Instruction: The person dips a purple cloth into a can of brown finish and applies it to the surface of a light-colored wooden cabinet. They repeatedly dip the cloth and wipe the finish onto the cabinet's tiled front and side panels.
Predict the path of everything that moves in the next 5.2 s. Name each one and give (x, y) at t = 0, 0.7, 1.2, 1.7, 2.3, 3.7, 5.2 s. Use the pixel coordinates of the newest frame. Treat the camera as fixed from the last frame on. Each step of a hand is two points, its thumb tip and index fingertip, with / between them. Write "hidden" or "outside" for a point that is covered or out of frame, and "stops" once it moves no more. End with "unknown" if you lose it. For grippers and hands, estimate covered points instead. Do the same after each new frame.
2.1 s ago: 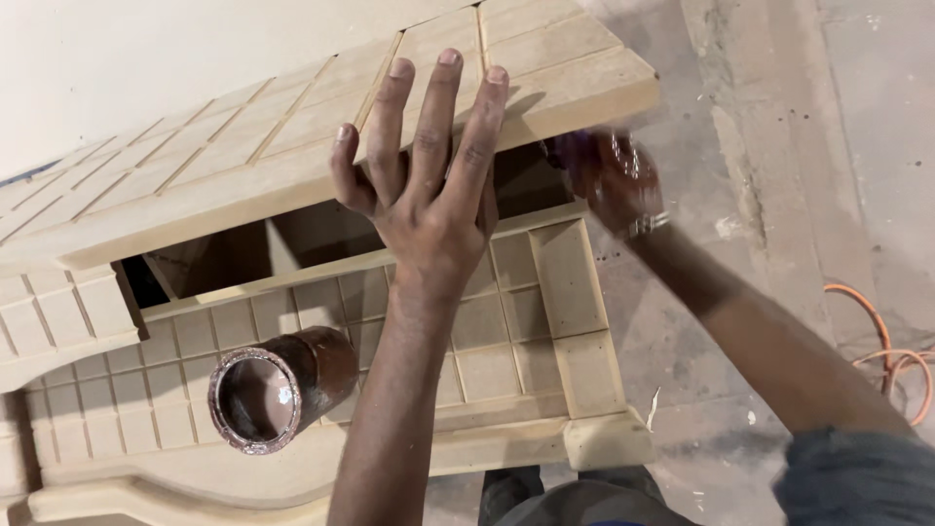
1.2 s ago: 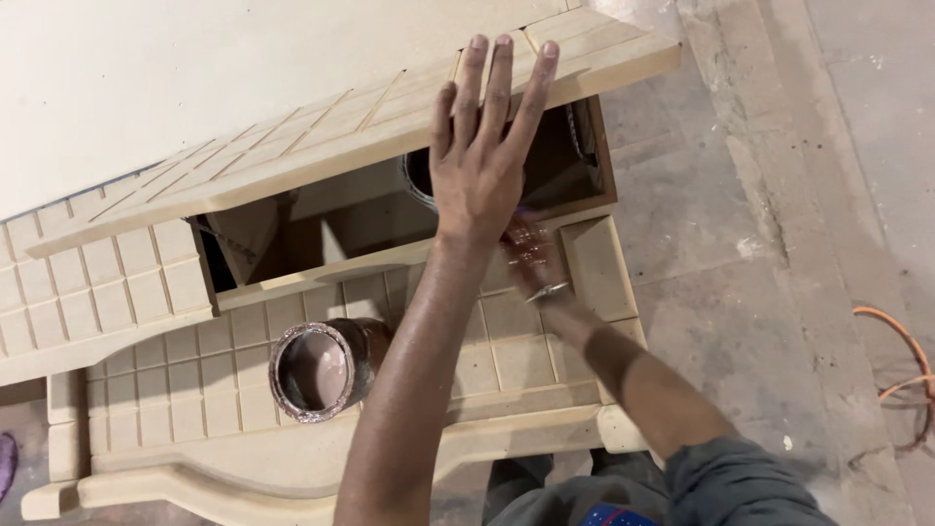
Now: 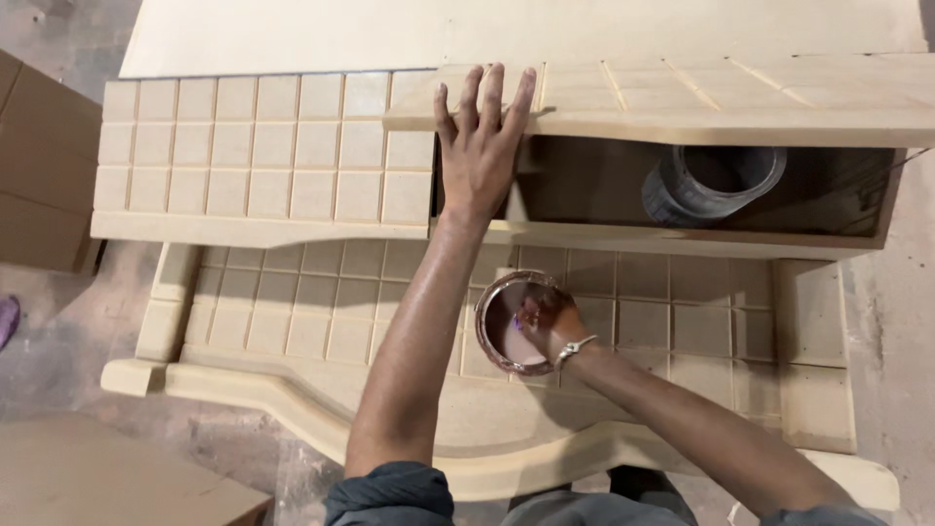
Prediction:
purple cloth wad: (523, 317) (585, 325) (534, 232) (476, 228) (610, 233) (822, 250) (509, 202)
hinged grid-patterned wooden lid: (679, 99) (693, 105) (609, 106) (564, 104) (620, 102) (646, 105) (571, 98)
left hand: (505, 118)/(525, 72) (506, 128)/(525, 81) (497, 110)/(516, 70) (523, 135)/(512, 74) (518, 132)/(504, 70) (509, 122)/(484, 81) (521, 139)/(507, 65)
right hand: (523, 320)/(523, 313) (597, 311)/(590, 308) (536, 243)/(528, 214) (478, 241)/(467, 229) (605, 251)/(597, 217) (804, 269)/(800, 246) (498, 174)/(497, 190)

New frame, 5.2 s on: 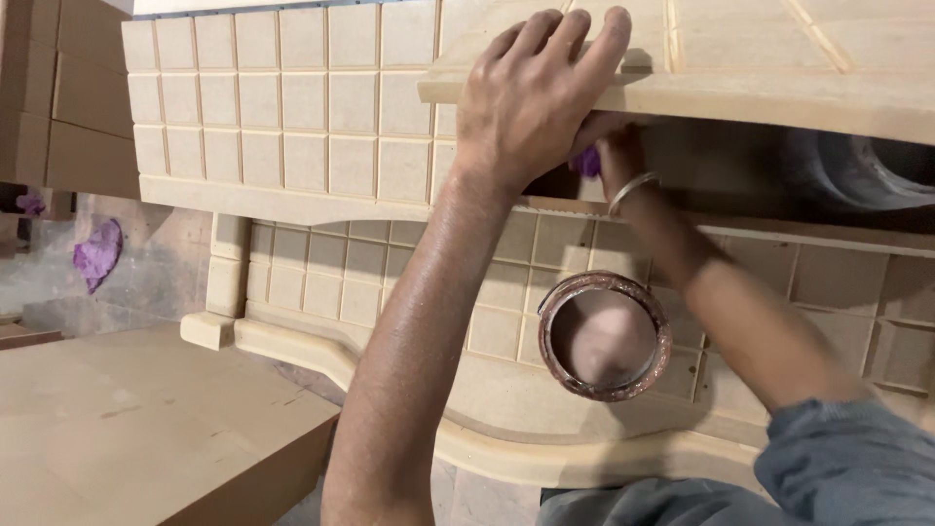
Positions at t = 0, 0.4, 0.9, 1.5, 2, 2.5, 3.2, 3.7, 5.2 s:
purple cloth wad: (587, 161) hidden hidden hidden hidden hidden (586, 326) (658, 321) (532, 169)
hinged grid-patterned wooden lid: (716, 58) (718, 67) (722, 79) (711, 109) (730, 108) (708, 117) (761, 92) (774, 88) (750, 96)
left hand: (620, 117)/(612, 7) (611, 128)/(612, 15) (626, 110)/(612, 5) (607, 99)/(590, 26) (612, 101)/outside (624, 113)/(591, 26) (613, 105)/(581, 53) (616, 111)/(581, 51) (606, 113)/(598, 14)
right hand: (575, 125)/(572, 143) (590, 60)/(544, 47) (589, 59)/(546, 40) (549, 83)/(529, 64) (527, 79)/(524, 58) (514, 90)/(519, 62) (598, 326)/(593, 308) (670, 319)/(650, 291) (542, 175)/(544, 150)

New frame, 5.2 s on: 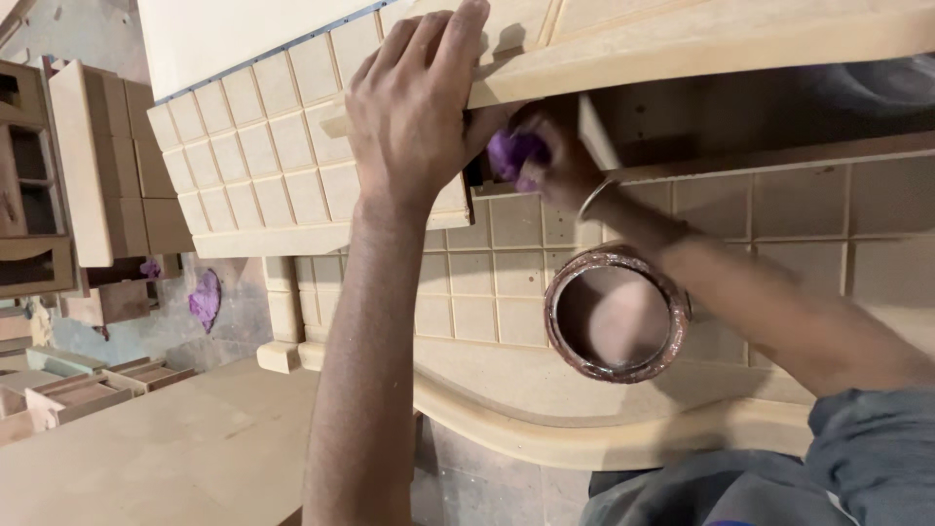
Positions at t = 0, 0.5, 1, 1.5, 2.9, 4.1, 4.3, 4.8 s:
purple cloth wad: (514, 155) hidden hidden hidden (700, 321) (362, 98) (361, 81) (368, 77)
hinged grid-patterned wooden lid: (672, 38) (664, 64) (680, 55) (684, 71) (831, 76) (525, 86) (565, 18) outside
left hand: (526, 96)/(471, 2) (534, 104)/(477, 39) (518, 75)/(467, 13) (522, 82)/(467, 18) (555, 203)/(588, 155) (573, 132)/(580, 121) (606, 86)/(612, 83) (613, 18)/(607, 19)
right hand: (526, 159)/(523, 132) (534, 99)/(528, 77) (520, 100)/(515, 82) (511, 101)/(507, 86) (720, 316)/(692, 286) (335, 102)/(342, 25) (338, 93)/(360, 62) (360, 102)/(384, 76)

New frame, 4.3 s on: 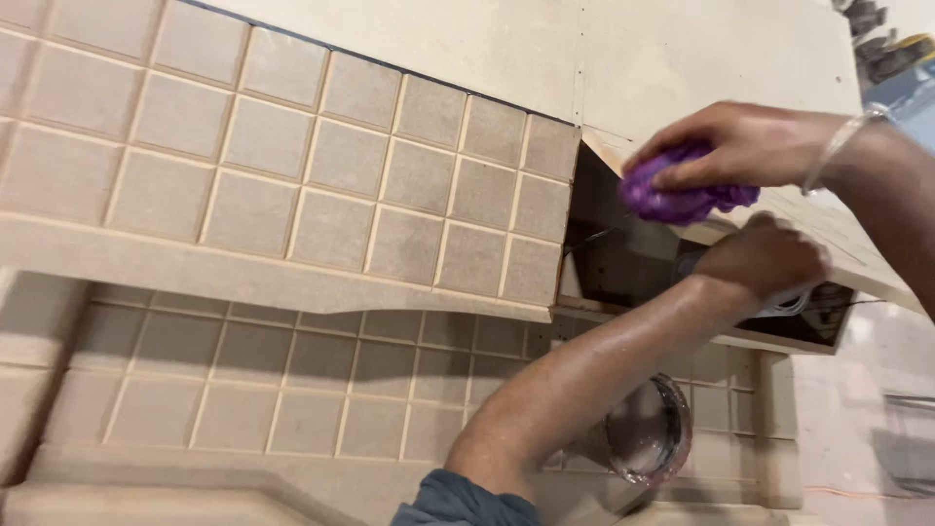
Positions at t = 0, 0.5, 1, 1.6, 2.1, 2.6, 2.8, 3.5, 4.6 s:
purple cloth wad: (679, 187) (680, 187) (601, 139) (594, 129) (586, 139) (620, 127) (599, 159) (687, 188) (542, 237)
hinged grid-patterned wooden lid: (760, 219) (807, 227) (747, 208) (763, 210) (759, 210) (779, 228) (758, 235) (774, 244) (729, 271)
left hand: (794, 267)/(788, 266) (834, 239)/(825, 238) (868, 245)/(881, 239) (856, 246)/(870, 237) (835, 261)/(853, 250) (774, 310)/(807, 294) (776, 301)/(810, 288) (762, 308)/(765, 300) (536, 419)/(541, 402)
right hand: (655, 184)/(636, 166) (683, 202)/(669, 190) (596, 148)/(609, 130) (599, 137)/(600, 128) (602, 144)/(596, 139) (637, 140)/(600, 131) (635, 167)/(592, 174) (704, 212)/(659, 190) (568, 271)/(534, 245)

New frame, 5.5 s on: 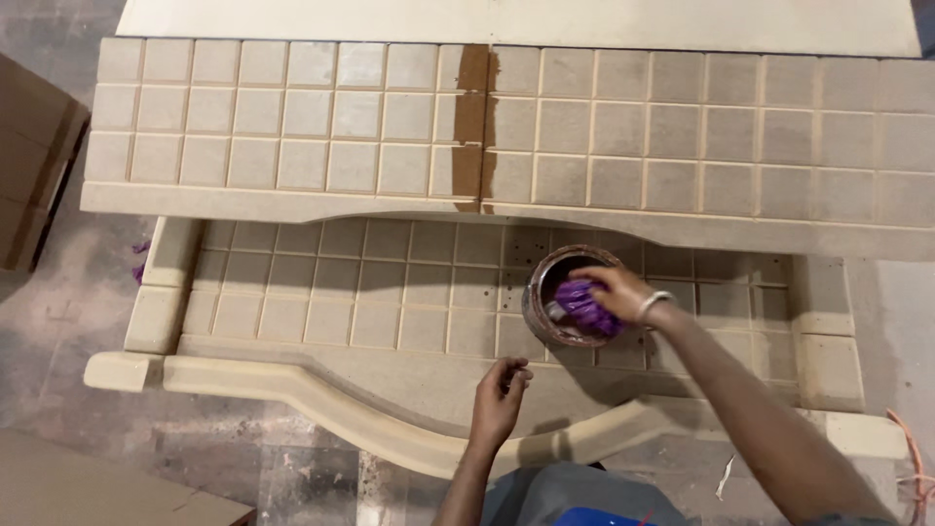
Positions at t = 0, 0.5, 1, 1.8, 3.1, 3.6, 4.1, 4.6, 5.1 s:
purple cloth wad: (584, 305) (628, 332) (882, 305) (883, 278) (889, 139) (900, 65) (839, 250) outside (886, 304)
left hand: (519, 373)/(522, 364) (566, 371)/(571, 366) (836, 294)/(834, 287) (888, 181)/(889, 157) (898, 187)/(889, 157) (894, 188)/(885, 156) (902, 186)/(889, 156) (879, 231)/(869, 206) (660, 339)/(656, 330)
right hand: (592, 292)/(574, 276) (642, 320)/(631, 305) (905, 299)/(879, 278) (885, 274)/(872, 257) (885, 135)/(895, 124) (899, 61)/(913, 44) (841, 262)/(840, 236) outside (914, 313)/(882, 292)

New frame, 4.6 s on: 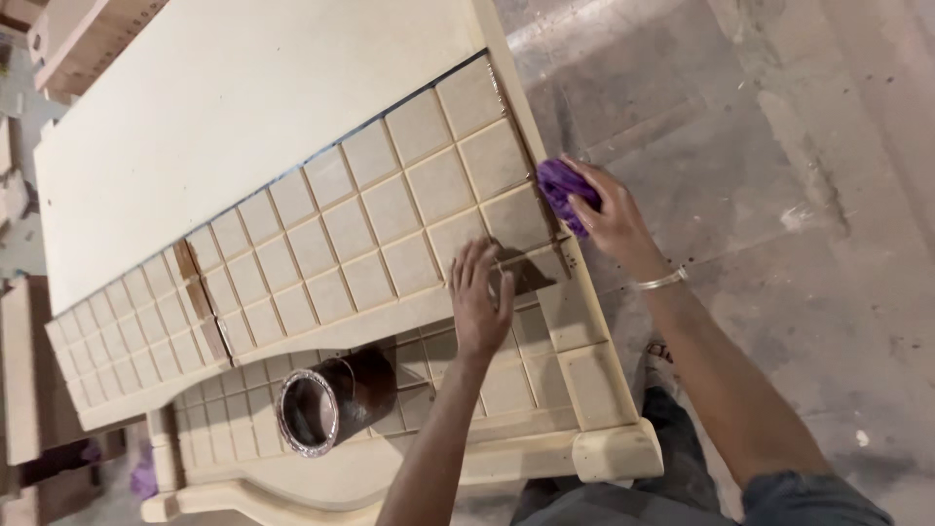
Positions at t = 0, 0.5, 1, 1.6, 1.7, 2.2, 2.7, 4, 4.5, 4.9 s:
purple cloth wad: (565, 191) (537, 350) (321, 406) (348, 403) (362, 397) (295, 375) (285, 363) (329, 340) (366, 340) (439, 332)
can of brown finish: (332, 402) (332, 402) (331, 398) (320, 419) (311, 425) (294, 457) (282, 473) (238, 500) stops
left hand: (506, 274)/(491, 248) (415, 412)/(418, 401) (324, 414)/(330, 399) (325, 437)/(316, 417) (315, 445)/(305, 426) (288, 485)/(283, 459) (264, 488)/(272, 473) (253, 467)/(261, 452) (280, 463)/(291, 450) (291, 456)/(300, 440)
right hand: (572, 204)/(564, 168) (543, 363)/(545, 330) (315, 401)/(317, 389) (346, 394)/(337, 383) (364, 389)/(353, 382) (297, 376)/(297, 363) (283, 361)/(291, 347) (332, 335)/(351, 322) (360, 337)/(381, 328) (430, 331)/(448, 322)

